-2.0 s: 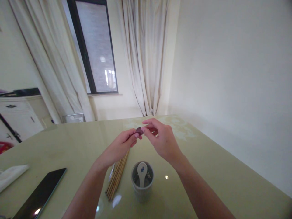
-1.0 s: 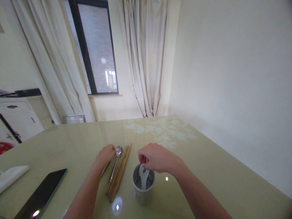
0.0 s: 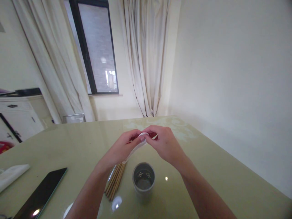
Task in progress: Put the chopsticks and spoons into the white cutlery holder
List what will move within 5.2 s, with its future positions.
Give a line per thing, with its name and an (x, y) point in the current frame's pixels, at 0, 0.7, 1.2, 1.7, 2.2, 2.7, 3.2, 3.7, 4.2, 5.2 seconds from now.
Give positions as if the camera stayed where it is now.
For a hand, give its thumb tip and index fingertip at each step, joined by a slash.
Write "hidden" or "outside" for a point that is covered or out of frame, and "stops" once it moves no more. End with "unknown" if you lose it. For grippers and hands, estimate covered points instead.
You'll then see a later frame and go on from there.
white cutlery holder: (144, 184) (144, 184) (141, 187) (131, 163) (131, 161) (131, 161) (131, 161) (131, 161) (131, 161) (155, 181)
white ceramic spoon: (136, 147) (112, 154) (114, 155) stops
left hand: (148, 137)/(149, 140) (114, 149)/(113, 148) (116, 150)/(115, 151) (116, 144)/(114, 146) (129, 130)/(129, 135) (155, 177)/(153, 184) (159, 182)/(153, 190) (157, 179)/(154, 186) (138, 156)/(120, 147) (153, 174)/(144, 151)
right hand: (144, 136)/(141, 136) (146, 164)/(143, 163) (146, 168)/(142, 166) (138, 153)/(137, 150) (146, 151)/(147, 153) (147, 171)/(147, 175) (153, 164)/(156, 170) (152, 165)/(156, 171) (152, 163)/(157, 171) (163, 150)/(154, 153)

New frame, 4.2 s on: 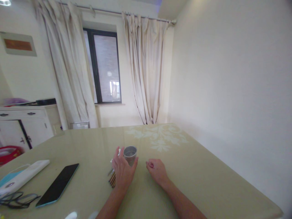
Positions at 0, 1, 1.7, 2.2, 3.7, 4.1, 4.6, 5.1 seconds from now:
white cutlery holder: (130, 156) (146, 165) (148, 184) stops
white ceramic spoon: (116, 154) (116, 154) (116, 154) (116, 154) (126, 154) stops
metal spoon: (119, 159) (119, 159) (119, 159) (119, 159) (131, 155) stops
wooden chopstick: hidden hidden hidden hidden (136, 158) (139, 159) (152, 154) (163, 153)
left hand: (136, 156)/(122, 147) (148, 170)/(141, 152) (136, 158)/(142, 157) (124, 163)/(121, 156) (131, 165)/(132, 166) (134, 163)/(136, 163) (139, 159)/(140, 160) (130, 163)/(129, 165)
right hand: (148, 163)/(152, 169) (157, 150)/(150, 154) (155, 151)/(148, 160) (154, 152)/(146, 164) (148, 156)/(145, 167) (149, 153)/(147, 166) (157, 146)/(154, 150) (164, 144)/(163, 150)

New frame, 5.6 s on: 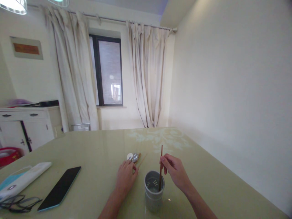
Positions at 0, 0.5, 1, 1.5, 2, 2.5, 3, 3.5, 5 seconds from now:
wooden chopstick: (161, 168) (153, 168) stops
wooden chopstick: (139, 165) (144, 160) (169, 144) (157, 162) (155, 168) stops
wooden chopstick: hidden hidden hidden (135, 162) (140, 159) (155, 157) (175, 148) (163, 162) (156, 168)
wooden chopstick: hidden hidden hidden hidden hidden hidden hidden (137, 164) (179, 154)
left hand: (135, 167)/(135, 170) (144, 162)/(143, 165) (131, 165)/(131, 165) (131, 167)/(130, 170) (137, 162)/(137, 166) (138, 163)/(141, 164) (128, 167)/(128, 168) (132, 168)/(131, 171) (128, 167)/(128, 168)
right hand: (160, 156)/(161, 167) (151, 153)/(150, 158) (175, 136)/(173, 140) (156, 150)/(156, 152) (159, 152)/(155, 158) (163, 150)/(160, 154) (182, 146)/(181, 146) (165, 153)/(161, 151) (187, 148)/(185, 147)

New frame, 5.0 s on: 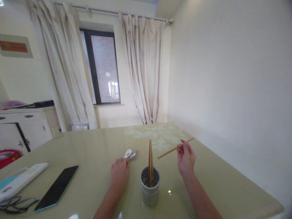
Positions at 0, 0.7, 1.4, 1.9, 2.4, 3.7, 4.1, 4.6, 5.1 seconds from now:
metal spoon: (131, 157) (131, 157) (131, 157) (131, 157) (135, 163) (133, 161) (129, 161) stops
wooden chopstick: (176, 148) (154, 163) stops
wooden chopstick: hidden (137, 162) (149, 161) (173, 148) (156, 163) stops
wooden chopstick: hidden (124, 165) (124, 165) (124, 165) (132, 162) (131, 165) (134, 164) (145, 163) (183, 141)
left hand: (127, 163)/(126, 164) (134, 163)/(135, 165) (140, 162)/(143, 160) (126, 164)/(126, 165) (130, 164)/(131, 165) (129, 162)/(130, 163) (133, 164)/(133, 166) (144, 164)/(146, 166) (129, 164)/(131, 163)
right hand: (184, 142)/(182, 141) (159, 149)/(154, 154) (157, 148)/(156, 152) (179, 137)/(176, 137) (155, 152)/(155, 158) (159, 149)/(155, 157) (157, 149)/(154, 159) (147, 158)/(149, 163) (194, 136)/(191, 134)

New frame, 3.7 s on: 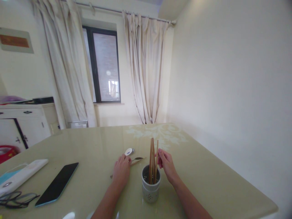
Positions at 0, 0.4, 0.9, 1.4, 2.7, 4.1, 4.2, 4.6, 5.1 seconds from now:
metal spoon: (130, 154) (130, 154) (130, 154) (130, 154) (130, 154) (138, 163) (139, 163) (146, 163) (182, 147)
metal spoon: (136, 159) (132, 159) (132, 159) (132, 159) (150, 152) (151, 169) stops
wooden chopstick: (131, 164) (135, 163) (146, 162) (184, 140) (155, 158) stops
left hand: (129, 161)/(130, 162) (132, 163)/(132, 165) (144, 163)/(145, 165) (129, 163)/(130, 162) (135, 157)/(137, 159) (134, 165)/(135, 168) (135, 165)/(137, 168) (141, 161)/(143, 165) (125, 161)/(127, 158)
right hand: (159, 148)/(156, 157) (157, 149)/(154, 158) (148, 157)/(149, 162) (195, 137)/(191, 135) (160, 145)/(159, 148) (153, 152)/(153, 157) (151, 155)/(151, 158) (156, 153)/(155, 156) (192, 134)/(189, 135)

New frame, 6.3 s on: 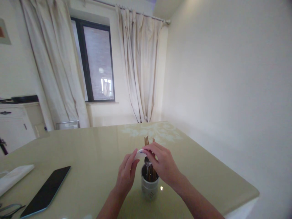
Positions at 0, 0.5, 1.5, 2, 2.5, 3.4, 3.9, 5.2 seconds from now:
white cutlery holder: (150, 183) (150, 183) (150, 184) (138, 165) (140, 165) (164, 146) stops
white ceramic spoon: (139, 153) (157, 162) (154, 173) (142, 157) (143, 159) (166, 140) stops
metal spoon: (148, 168) (148, 168) (148, 168) (135, 153) (138, 152) (161, 136) stops
metal spoon: (148, 170) (148, 170) (148, 170) (134, 155) (137, 155) (161, 138) stops
wooden chopstick: (149, 154) (149, 154) (149, 154) (133, 141) (138, 140) (162, 129) stops
wooden chopstick: (156, 157) (156, 157) (156, 157) (140, 144) (144, 143) (166, 130) stops
wooden chopstick: (156, 157) (156, 157) (156, 157) (141, 144) (145, 143) (167, 130) stops
left hand: (136, 161)/(137, 150) (145, 166)/(148, 155) (142, 164)/(144, 158) (136, 157)/(137, 150) (138, 159)/(137, 151) (135, 157)/(135, 164) (140, 164)/(137, 168) (121, 154)/(124, 163)
right hand: (145, 150)/(142, 151) (160, 151)/(156, 151) (149, 185)/(147, 181) (138, 165)/(138, 166) (139, 169)/(147, 149) (160, 145)/(166, 139) (126, 175)/(125, 162) (158, 147)/(171, 141)

